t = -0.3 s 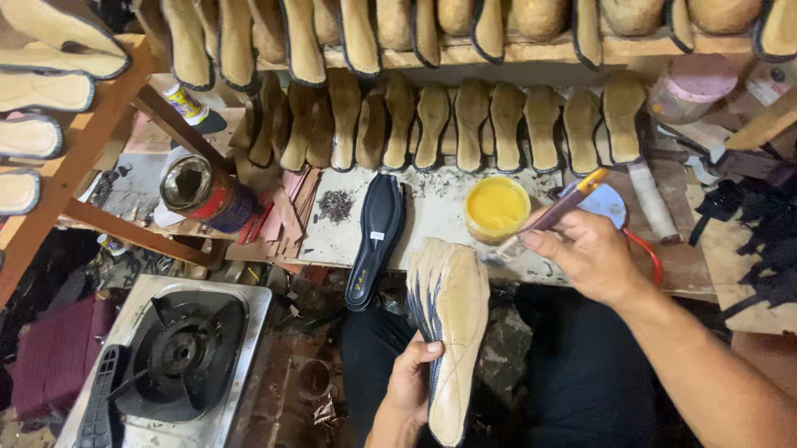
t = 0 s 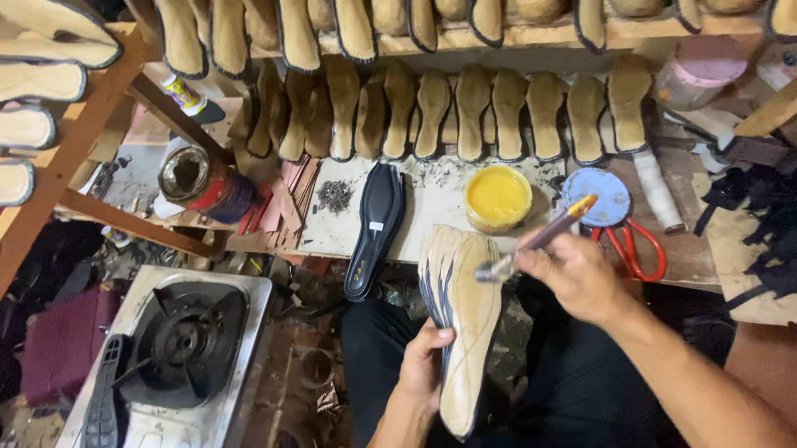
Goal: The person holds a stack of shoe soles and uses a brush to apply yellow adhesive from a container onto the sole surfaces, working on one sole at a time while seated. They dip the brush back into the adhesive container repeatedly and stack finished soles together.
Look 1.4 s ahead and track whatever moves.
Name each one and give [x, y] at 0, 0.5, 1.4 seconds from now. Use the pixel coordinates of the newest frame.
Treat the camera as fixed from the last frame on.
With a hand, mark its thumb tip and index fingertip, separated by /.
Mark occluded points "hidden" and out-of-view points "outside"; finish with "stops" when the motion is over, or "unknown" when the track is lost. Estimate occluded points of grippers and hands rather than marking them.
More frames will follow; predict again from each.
stack of tan shoe soles: [462, 321] [448, 292] [427, 267]
glue brush with purple and yellow handle: [539, 239] [533, 307] [520, 408]
left hand: [448, 332]/[471, 305] [443, 307]/[450, 272] [439, 283]/[413, 248]
right hand: [520, 258]/[517, 254] [503, 340]/[503, 328] [523, 400]/[504, 379]

